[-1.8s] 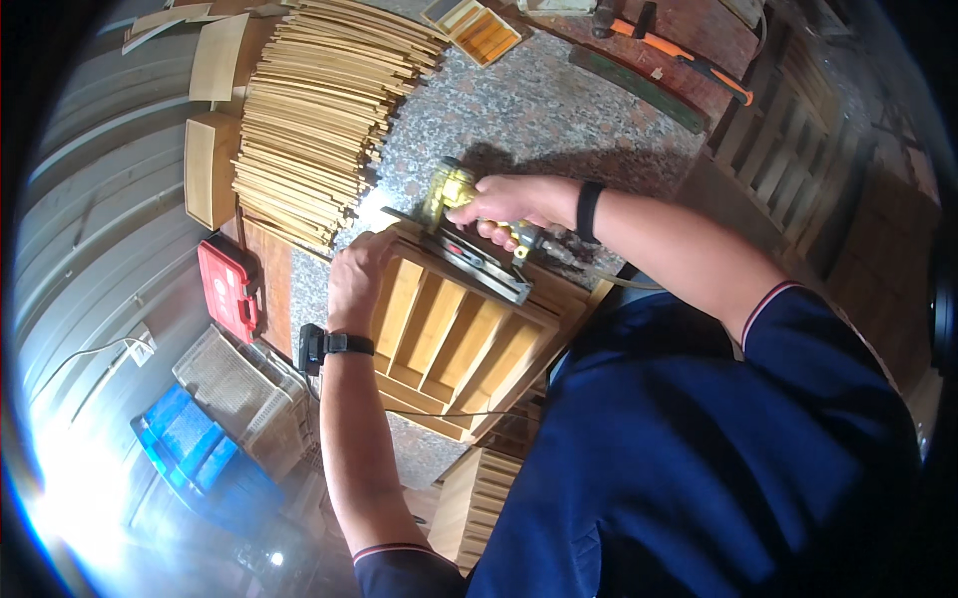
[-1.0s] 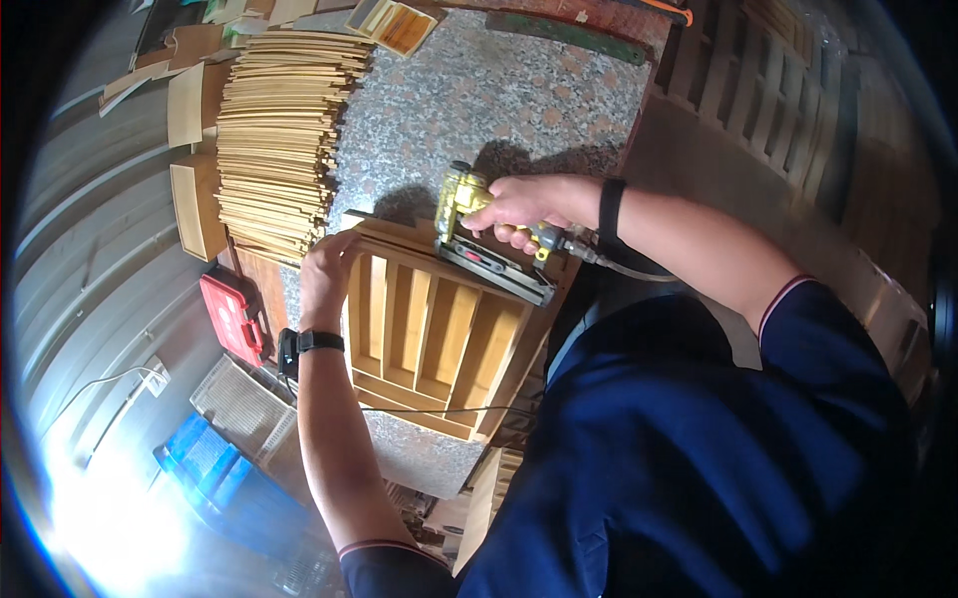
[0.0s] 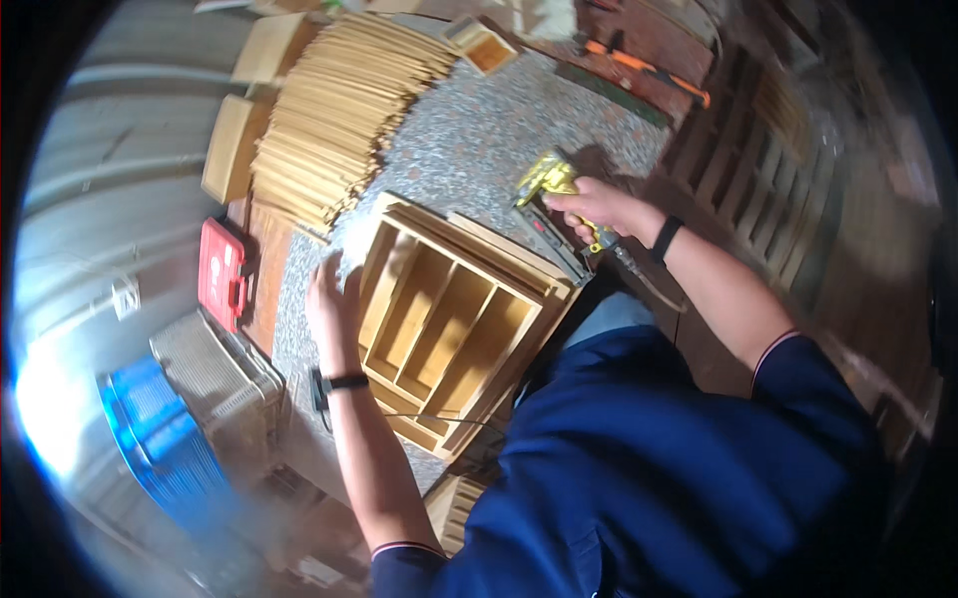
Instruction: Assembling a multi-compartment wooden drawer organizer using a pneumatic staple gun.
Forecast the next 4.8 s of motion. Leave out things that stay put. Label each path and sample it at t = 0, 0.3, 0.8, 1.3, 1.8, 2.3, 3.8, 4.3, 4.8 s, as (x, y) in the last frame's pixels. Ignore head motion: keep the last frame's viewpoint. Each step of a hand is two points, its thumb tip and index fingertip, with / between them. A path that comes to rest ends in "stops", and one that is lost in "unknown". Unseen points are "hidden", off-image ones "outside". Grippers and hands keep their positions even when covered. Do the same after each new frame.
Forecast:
yellow pneumatic staple gun: (560, 206) (559, 180) stops
wooden drawer organizer: (439, 332) (439, 332) (422, 322) (369, 325) (334, 386) (320, 391) (580, 548) outside outside
left hand: (356, 272)/(340, 256) (383, 424)/(372, 426) (406, 417)/(405, 415) (409, 407)/(418, 408) (415, 398)/(426, 404) (417, 396)/(424, 405) (645, 594)/(606, 590) (705, 593)/(684, 586) outside
right hand: (546, 201)/(557, 212) (556, 205)/(564, 182) (518, 287)/(514, 277) (432, 306)/(414, 274) (340, 492)/(286, 450) (319, 488)/(291, 441) (604, 421)/(586, 431) (668, 561)/(646, 563) (668, 569)/(670, 563)

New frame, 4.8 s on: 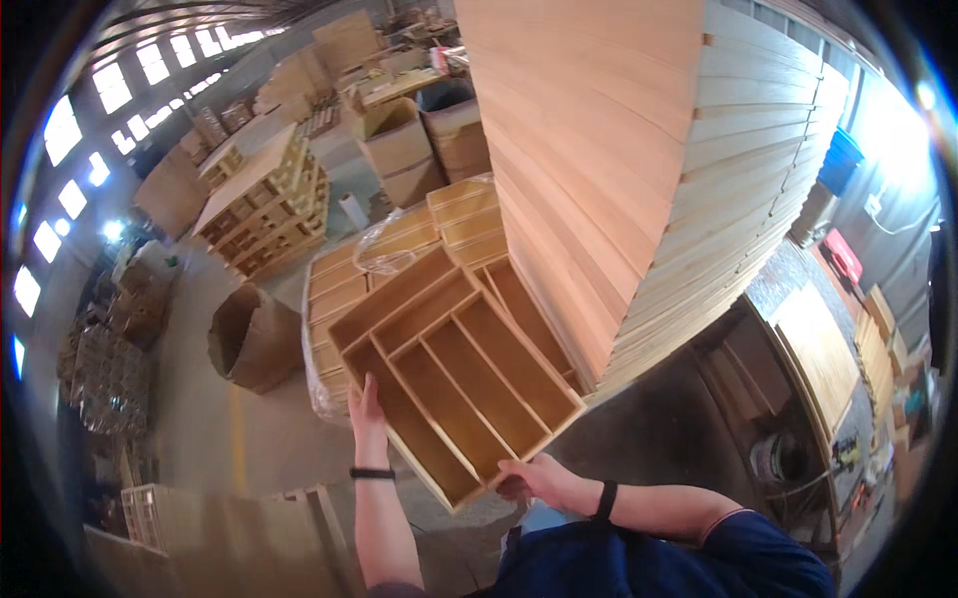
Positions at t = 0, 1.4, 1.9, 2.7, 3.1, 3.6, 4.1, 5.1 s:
wooden drawer organizer: (452, 377) (489, 341) (473, 363) stops
left hand: (367, 375)/(367, 369) (423, 333)/(421, 343) (475, 493)/(480, 496) (476, 528)/(472, 528) (531, 483)/(533, 484) outside (550, 506)/(549, 512) (701, 529)/(701, 525)
right hand: (502, 466)/(498, 470) (527, 433)/(531, 449) (621, 436)/(623, 432) (666, 495)/(668, 489) (700, 496)/(706, 492) (705, 545)/(710, 548) outside outside

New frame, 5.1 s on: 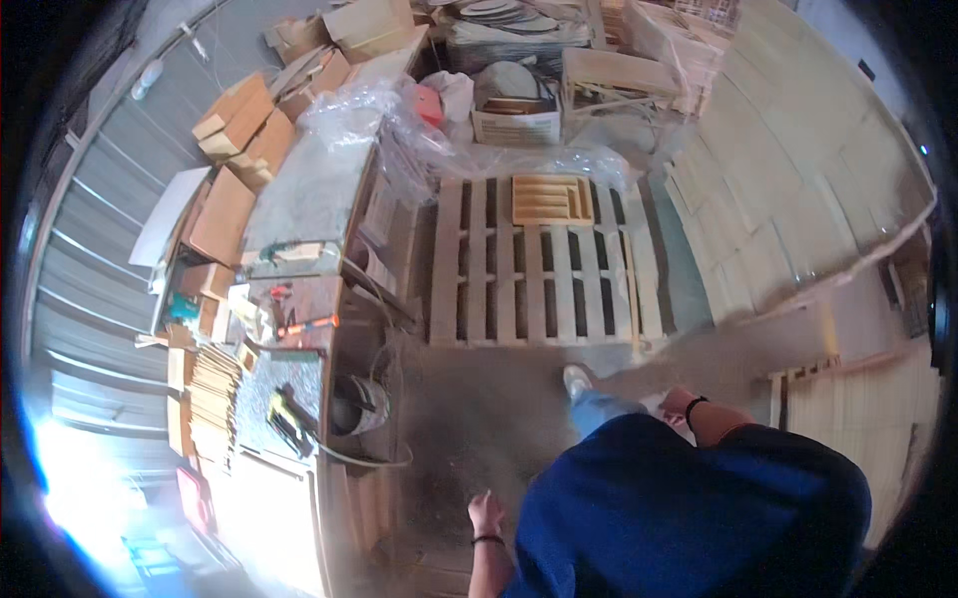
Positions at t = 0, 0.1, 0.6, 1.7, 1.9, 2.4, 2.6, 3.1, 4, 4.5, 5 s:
wooden drawer organizer: (552, 200) (552, 200) (552, 200) (562, 210) (561, 209) (571, 169) (539, 144) (261, 318) (274, 530) (298, 506) (295, 511)
left hand: (489, 486)/(487, 492) (491, 502)/(491, 507) (482, 454)/(485, 461) (524, 356)/(529, 364) (538, 336)/(540, 345) (528, 262)/(527, 271) (514, 337)/(514, 342) (446, 507)/(448, 504) outside (308, 568)/(312, 572) (311, 577)/(313, 577)
right hand: (654, 409)/(659, 413) (649, 382)/(652, 385) (539, 239)/(546, 248) (562, 230)/(562, 233) (565, 229)/(564, 231) (567, 142)/(569, 144) (528, 127)/(536, 124) (301, 322)/(297, 309) (303, 562)/(302, 561) (313, 538)/(313, 534) (285, 469)/(291, 462)

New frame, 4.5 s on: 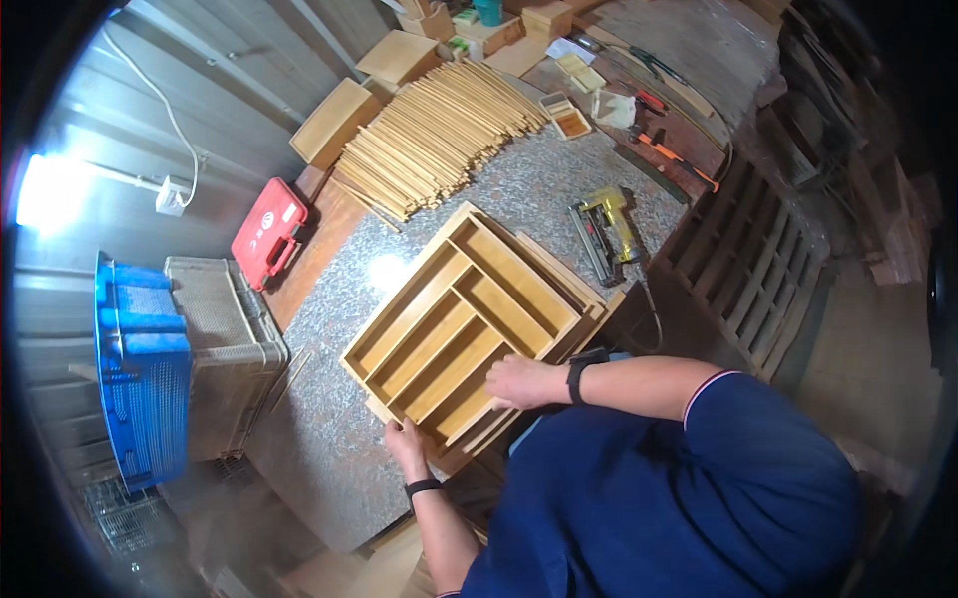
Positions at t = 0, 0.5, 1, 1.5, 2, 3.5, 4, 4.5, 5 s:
wooden drawer organizer: (461, 332) (465, 337) (458, 341) (450, 341) (493, 305) (504, 303) (477, 335) stops
thin wooden strip: hidden hidden hidden hidden hidden hidden (525, 244) (508, 253) (515, 261)
left hand: (407, 416)/(405, 422) (406, 432)/(406, 432) (400, 435)/(398, 432) (395, 431)/(393, 427) (388, 264)/(371, 257) (484, 303)/(487, 323) (471, 212)/(476, 212) (468, 204)/(464, 197) (480, 223)/(469, 222)
right hand: (501, 397)/(502, 390) (545, 292)/(551, 285) (543, 298)/(546, 301) (543, 295)/(549, 300) (545, 303)/(553, 299) (563, 262)/(564, 248) (576, 276)/(573, 286) (553, 289)/(544, 286) (552, 307)/(555, 310)

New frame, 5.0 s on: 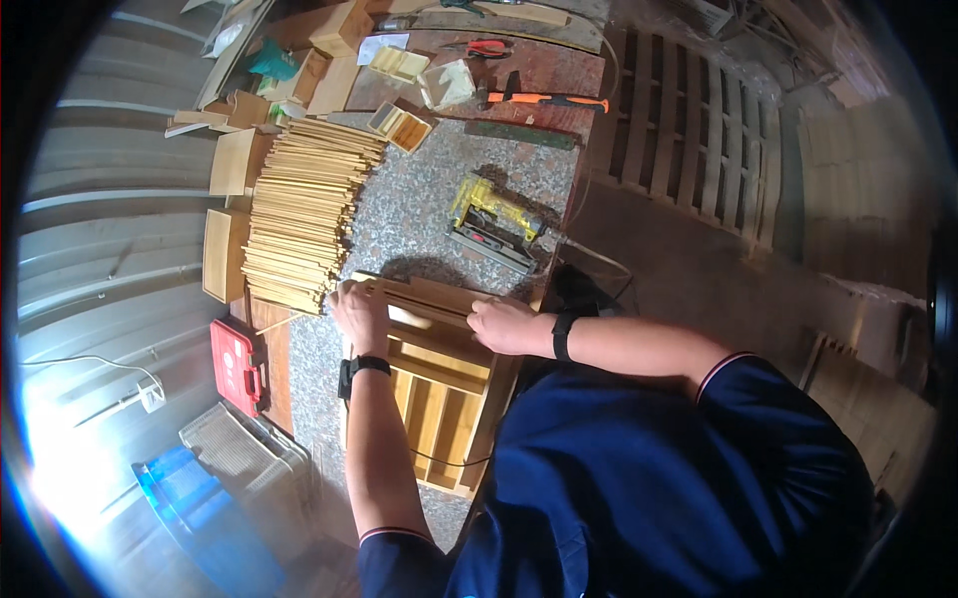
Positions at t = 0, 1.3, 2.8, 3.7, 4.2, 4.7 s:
yellow pneumatic staple gun: (495, 221) (516, 289) (491, 270) (407, 265) (407, 266) (471, 279)
wooden drawer organizer: (424, 392) (418, 376) (415, 373) (425, 379) (427, 382) (424, 389)
left hand: (375, 286)/(368, 287) (461, 331)/(462, 326) (454, 330)/(454, 319) (368, 304)/(366, 295) stops
right hand: (475, 332)/(483, 330) (498, 283)/(519, 289) (473, 263)/(490, 268) (388, 259)/(403, 262) (390, 261)/(406, 268) (459, 283)/(477, 283)

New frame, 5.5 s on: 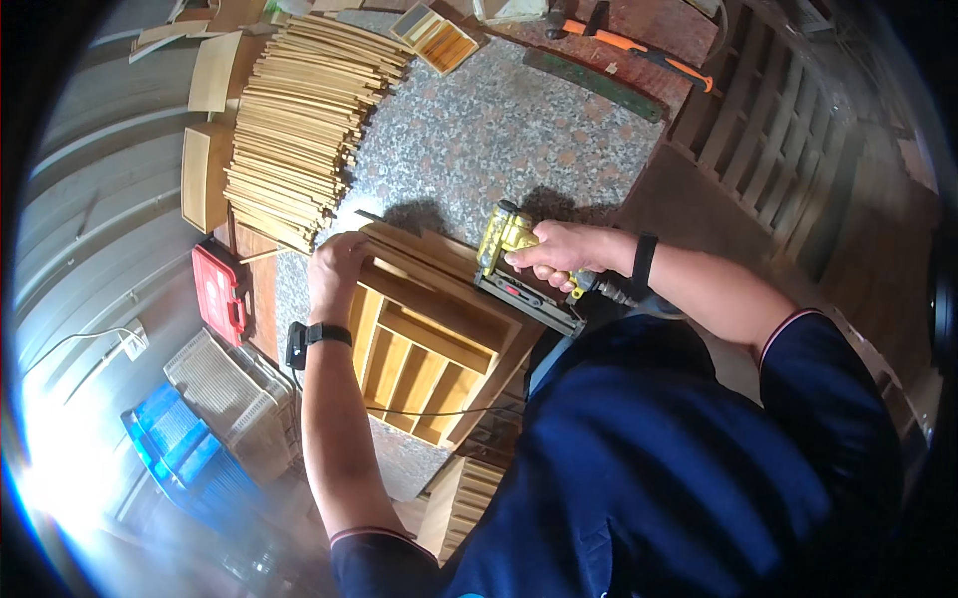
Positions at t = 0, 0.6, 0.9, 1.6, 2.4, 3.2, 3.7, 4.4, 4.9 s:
yellow pneumatic staple gun: (524, 265) (535, 177) stops
wooden drawer organizer: (419, 351) (414, 351) (330, 354) (407, 339) (411, 330) (412, 335) (405, 340) (419, 347) (419, 347)
thin wooden strip: hidden hidden hidden hidden hidden hidden (270, 267) (389, 275) (425, 262)
left hand: (365, 250)/(363, 239) (408, 297)/(419, 278) (231, 349)/(228, 331) (371, 406)/(371, 413) (350, 386)/(349, 393) (310, 254)/(320, 256) (292, 295)/(303, 293) (304, 264)/(326, 273) (357, 215)/(355, 225)
right hand: (509, 263)/(529, 266) (549, 176)/(565, 162) (555, 210)/(565, 197) (473, 314)/(480, 296) (495, 290)/(496, 279) (498, 297)/(498, 282) (493, 304)/(497, 287) (478, 282)/(473, 272) (492, 297)/(492, 284)

